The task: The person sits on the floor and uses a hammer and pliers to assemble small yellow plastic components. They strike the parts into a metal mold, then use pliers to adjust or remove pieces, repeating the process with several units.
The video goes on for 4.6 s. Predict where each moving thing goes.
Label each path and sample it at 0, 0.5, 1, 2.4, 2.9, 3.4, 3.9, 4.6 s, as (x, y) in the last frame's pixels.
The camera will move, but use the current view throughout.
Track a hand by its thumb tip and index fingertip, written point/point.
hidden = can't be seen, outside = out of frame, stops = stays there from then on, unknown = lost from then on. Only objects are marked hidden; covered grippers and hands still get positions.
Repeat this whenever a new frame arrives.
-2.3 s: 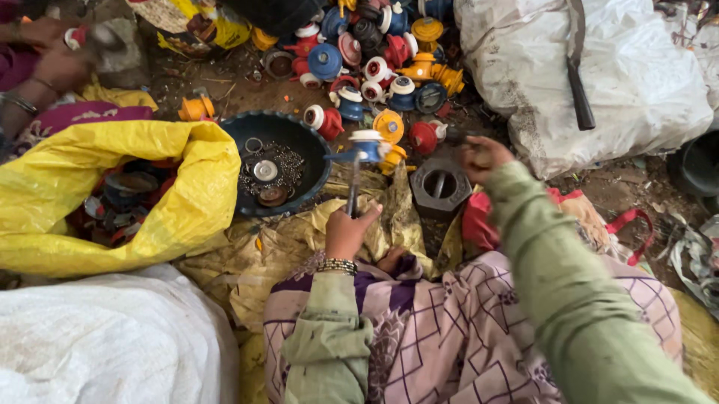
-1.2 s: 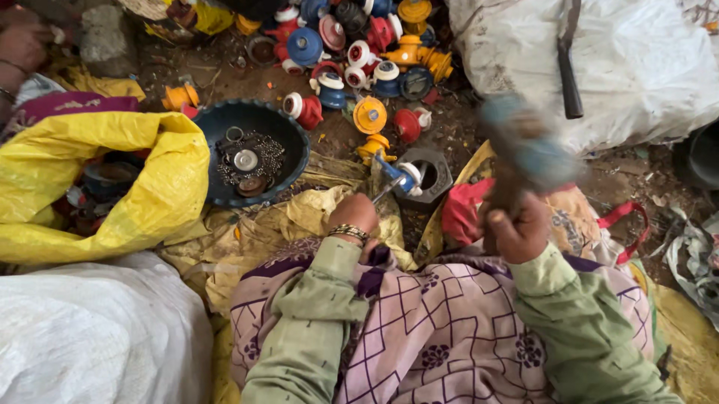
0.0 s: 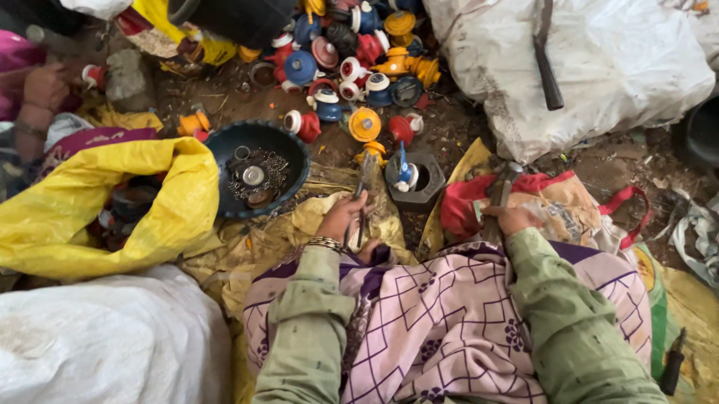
steel hammer with wooden handle: (501, 193) (506, 196) (509, 196) (510, 213) (506, 197) (489, 139) (432, 170) (490, 154)
metal pliers: (361, 204) (382, 181) hidden (396, 190) (406, 186) (405, 179) (402, 183) (412, 182)
blue and white plastic regulator: (404, 173) (404, 173) (404, 173) (407, 156) (414, 165) (413, 158) (401, 152) (421, 162)
left hand: (362, 196)/(372, 200) (379, 201)/(361, 206) (386, 183)/(376, 177) (403, 200)/(391, 204) (412, 204)/(401, 211) (407, 196)/(401, 205) (401, 201)/(397, 204) (414, 192)/(408, 208)
right hand: (494, 211)/(484, 210) (488, 202)/(484, 203) (494, 195)/(490, 196) (501, 201)/(498, 209) (493, 197)/(492, 200) (473, 180)/(496, 149) (436, 196)/(452, 195) (475, 187)/(480, 195)

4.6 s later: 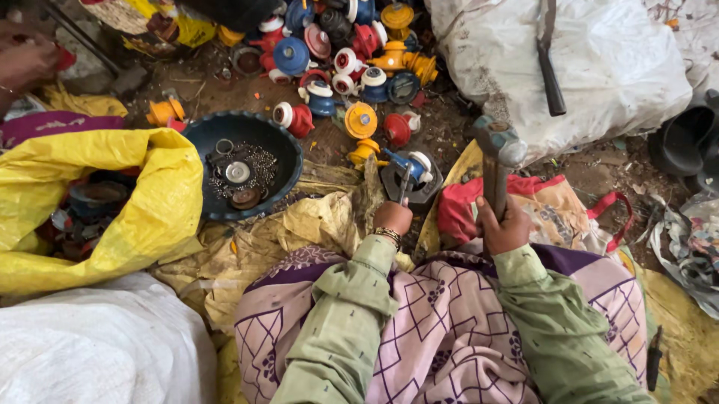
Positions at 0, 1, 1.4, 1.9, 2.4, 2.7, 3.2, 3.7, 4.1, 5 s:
steel hammer with wooden handle: (495, 166) (651, 106) (465, 154) (693, 90) (506, 165) (503, 200) (460, 201) (467, 204) (473, 206) (473, 206)
metal pliers: (404, 189) (410, 186) (405, 180) (412, 182) (413, 186) (364, 187) (336, 212) (344, 210) (343, 212) (356, 230)
blue and white plastic regulator: (412, 167) (417, 163) (419, 158) (425, 163) (453, 109) stops
yellow plastic regulator: (365, 154) (365, 154) (365, 154) (365, 154) (365, 154) (365, 154) (365, 154) (365, 154) (416, 134) (442, 257)
left hand: (407, 200)/(400, 216) (410, 203)/(405, 211) (409, 201)/(405, 206) (413, 203)/(407, 209) (416, 208)/(403, 216) (381, 197)/(374, 219) (336, 191)/(344, 192) (338, 188)/(341, 186) (338, 192)/(341, 188) (412, 230)/(438, 233)
right hand: (479, 200)/(483, 207) (519, 141)/(515, 150) (472, 188)/(482, 204) (494, 154)/(502, 157) (499, 191)/(496, 212) (487, 225)/(503, 207) (427, 198)/(433, 179) (387, 155)/(389, 152) (456, 146)/(454, 141) (471, 229)/(464, 226)

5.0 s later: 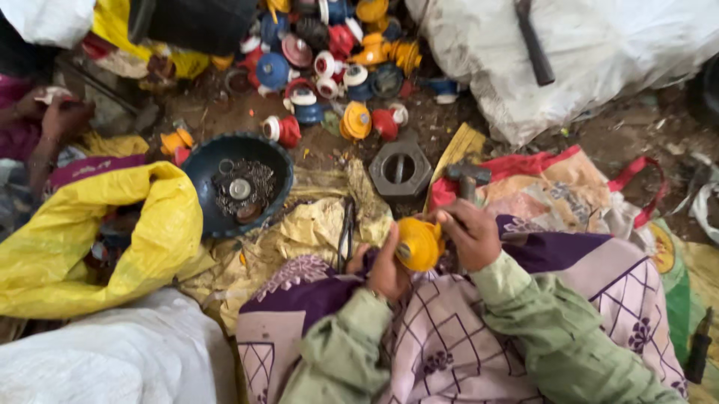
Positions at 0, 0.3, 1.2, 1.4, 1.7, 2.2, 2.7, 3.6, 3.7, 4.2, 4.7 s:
steel hammer with wooden handle: (467, 189) (467, 189) (467, 189) (467, 189) (467, 189) (467, 189) (467, 189) (465, 191) (463, 191) (405, 163) (475, 126)
yellow plastic regulator: (417, 244) (387, 223) (403, 201) (401, 201) (398, 196) (416, 214) (378, 173) (379, 182) stops
left hand: (387, 219)/(417, 219) (354, 201)/(400, 205) (415, 222)/(400, 196) (420, 223)/(401, 194) (418, 220)/(389, 192) (429, 241)/(406, 204) (391, 191)/(368, 175) (395, 204)/(374, 195) (397, 205)/(376, 195) stops
right hand: (438, 214)/(434, 212) (418, 216)/(418, 193) (419, 211)/(409, 193) (423, 208)/(406, 196) (424, 209)/(412, 191) (430, 191)/(410, 189) (503, 159)/(500, 158) (460, 190)/(457, 195) (457, 198)/(458, 194) (420, 192)/(434, 173) (450, 172)/(454, 182)

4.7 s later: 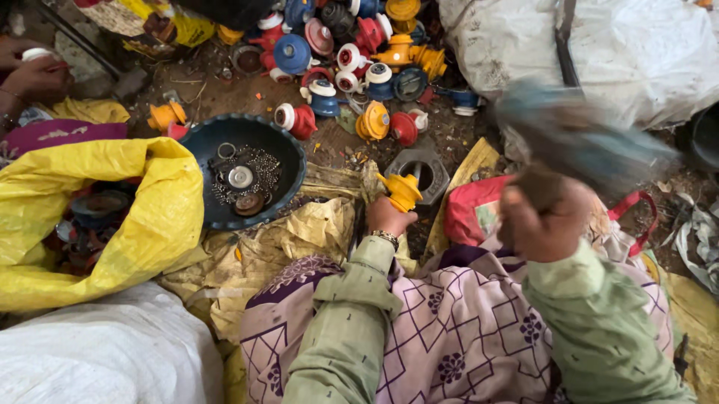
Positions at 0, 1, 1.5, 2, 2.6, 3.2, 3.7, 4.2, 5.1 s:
steel hammer with wooden handle: (562, 157) (428, 192) (567, 170) (505, 167) (460, 184) (444, 193) (486, 194) (457, 191) (579, 189)
right hand: (505, 197)/(507, 207) (429, 222)/(449, 215) (494, 207)/(499, 208) (476, 212)/(486, 215) (454, 226)/(466, 219) (444, 225)/(464, 222) (466, 222)/(477, 217) (456, 222)/(468, 221) (500, 207)/(503, 221)

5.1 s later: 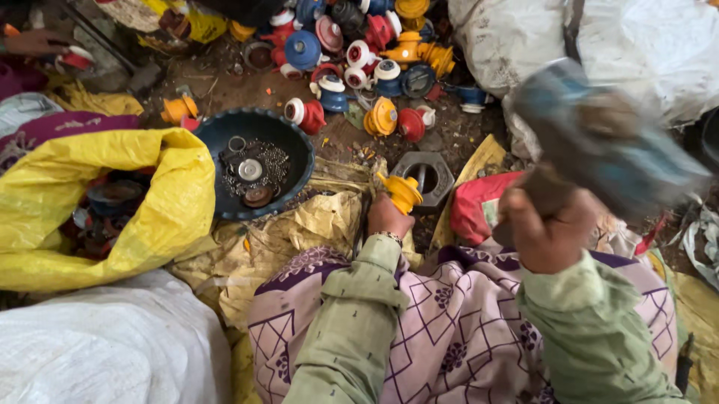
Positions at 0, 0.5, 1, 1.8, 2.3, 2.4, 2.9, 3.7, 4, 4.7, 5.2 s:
steel hammer with wooden handle: (579, 157) (473, 171) (483, 203) (487, 205) (506, 163) (449, 178) (550, 162) (438, 190) (431, 188) (420, 186) (419, 200)
left hand: (410, 215)/(389, 197) (401, 214)/(381, 195) (400, 213)/(374, 182) (407, 220)/(387, 197) (411, 218)/(396, 210) (411, 219)/(395, 211) (410, 220)/(395, 210) (406, 218)/(390, 206) (406, 213)/(384, 199) stops
right hand: (505, 196)/(507, 210) (468, 199)/(472, 216) (469, 203)/(466, 207) (473, 199)/(470, 201) (476, 202)/(484, 184) (450, 216)/(461, 204) (489, 204)/(496, 201) (443, 220)/(457, 219) (439, 226)/(458, 223) (434, 228)/(454, 226) (425, 232)/(447, 234)

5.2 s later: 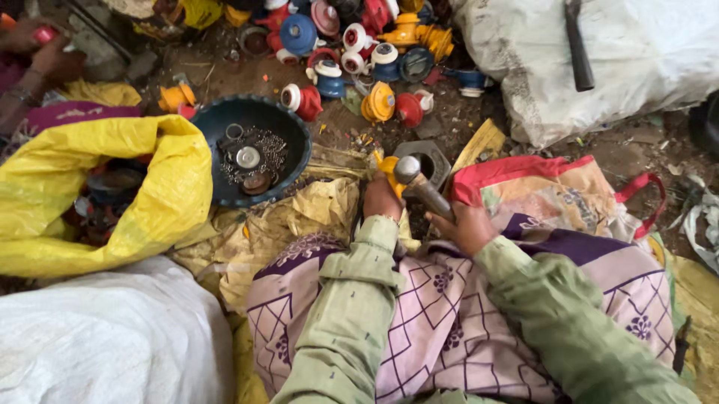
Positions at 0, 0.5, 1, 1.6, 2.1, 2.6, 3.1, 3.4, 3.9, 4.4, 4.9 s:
steel hammer with wooden handle: (418, 182) (532, 130) (457, 156) (457, 158) (459, 164) (434, 175) (464, 156) (434, 173) (583, 155) (476, 148) (411, 189)
yellow plastic regulator: (389, 172) (395, 176) (383, 177) (396, 181) (398, 178) (397, 179) (399, 180) (400, 181) (395, 182) (395, 177) (409, 174)
left hand: (400, 196)/(383, 180) (396, 201)/(380, 184) (394, 197)/(369, 182) (403, 201)/(377, 177) (399, 193)/(379, 162) (403, 194)/(375, 180) (406, 196)/(383, 184) (404, 197)/(383, 189) (402, 197)/(382, 190) (402, 196)/(382, 189) (410, 197)/(390, 180)
right hand: (424, 214)/(447, 216) (466, 182)/(471, 181) (453, 194)/(470, 200) (455, 191)/(465, 196) (453, 195)/(466, 194) (440, 207)/(460, 206) (461, 196)/(473, 196) (444, 201)/(459, 196) (500, 192)/(498, 196) (470, 194)/(479, 195) (425, 219)/(442, 215)

